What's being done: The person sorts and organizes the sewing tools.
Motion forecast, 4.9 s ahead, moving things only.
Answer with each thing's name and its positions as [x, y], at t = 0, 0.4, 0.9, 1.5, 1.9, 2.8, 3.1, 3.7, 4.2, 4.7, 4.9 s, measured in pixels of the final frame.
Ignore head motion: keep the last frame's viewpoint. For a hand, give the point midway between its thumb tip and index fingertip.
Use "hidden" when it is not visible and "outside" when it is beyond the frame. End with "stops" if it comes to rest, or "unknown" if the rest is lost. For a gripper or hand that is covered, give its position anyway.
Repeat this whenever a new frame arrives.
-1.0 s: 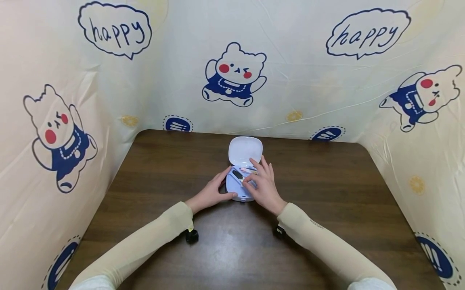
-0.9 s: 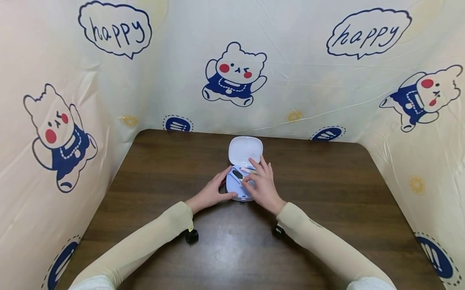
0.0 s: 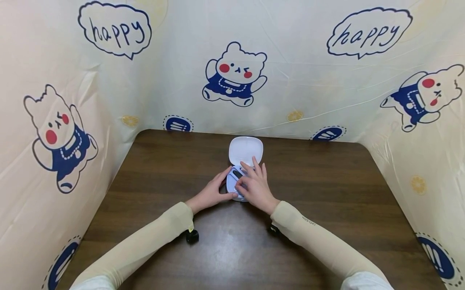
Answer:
right hand: [231, 188] [231, 188] [242, 175] [259, 143] [253, 139] [247, 139] [247, 143] [246, 154] [245, 171] [243, 186] [243, 188]

